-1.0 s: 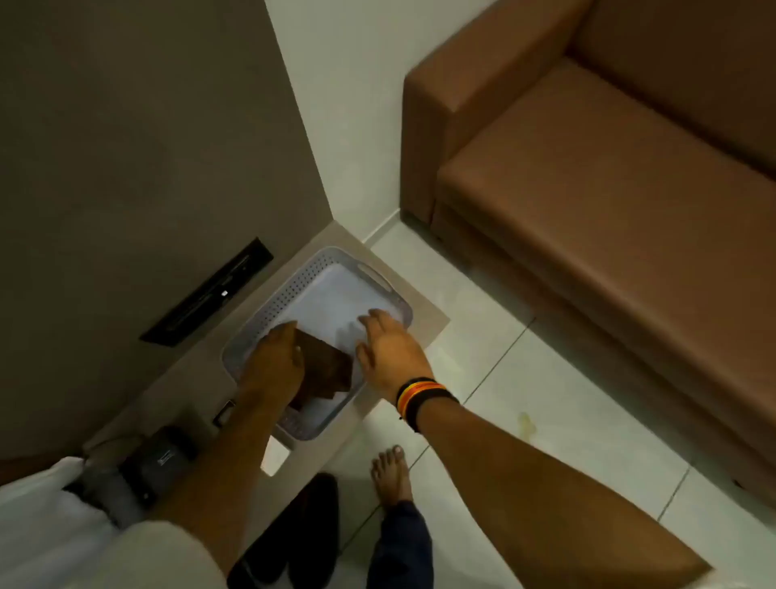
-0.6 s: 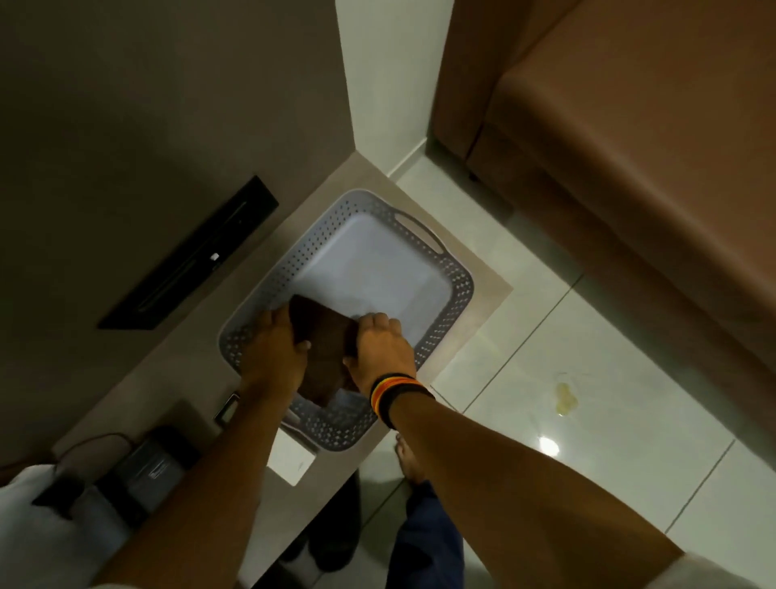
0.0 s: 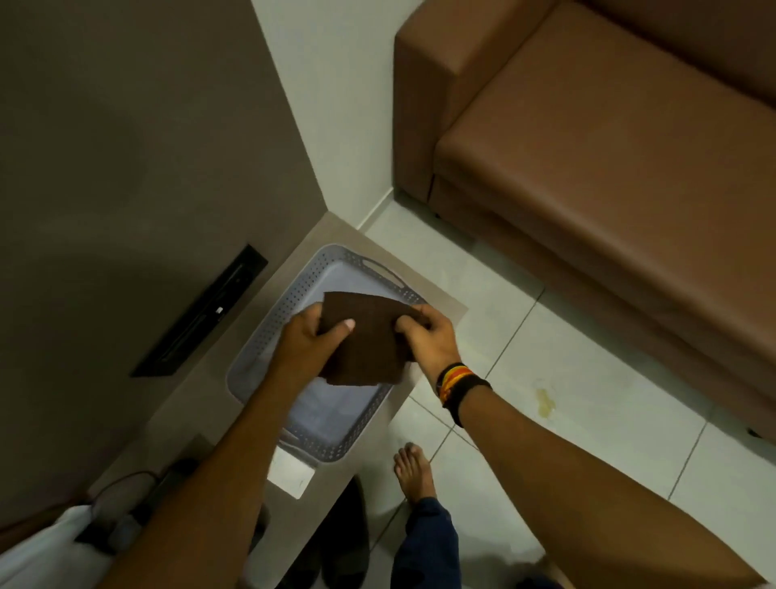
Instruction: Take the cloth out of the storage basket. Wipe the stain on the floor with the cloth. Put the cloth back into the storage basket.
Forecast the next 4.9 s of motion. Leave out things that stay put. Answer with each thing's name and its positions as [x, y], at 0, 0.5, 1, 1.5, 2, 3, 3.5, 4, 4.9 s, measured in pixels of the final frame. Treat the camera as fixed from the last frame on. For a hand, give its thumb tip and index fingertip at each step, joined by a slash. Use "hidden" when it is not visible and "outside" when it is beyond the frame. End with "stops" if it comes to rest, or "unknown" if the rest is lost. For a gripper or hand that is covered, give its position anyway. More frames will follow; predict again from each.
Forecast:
dark brown cloth: [365, 339] [546, 407] [554, 444] [547, 428] [553, 437] [568, 414] [526, 439] [584, 450] [315, 377]
left hand: [350, 322]/[340, 311] [534, 389]/[518, 377] [544, 447]/[532, 432] [503, 432]/[485, 379] [507, 443]/[481, 380] [504, 439]/[486, 378] [486, 435]/[483, 387] [574, 424]/[543, 425] [297, 359]/[275, 355]
right hand: [399, 324]/[395, 321] [565, 406]/[578, 390] [577, 447]/[581, 431] [529, 428]/[545, 414] [538, 442]/[548, 425] [553, 427]/[557, 405] [532, 459]/[509, 440] [616, 442]/[591, 435] [343, 375]/[343, 362]

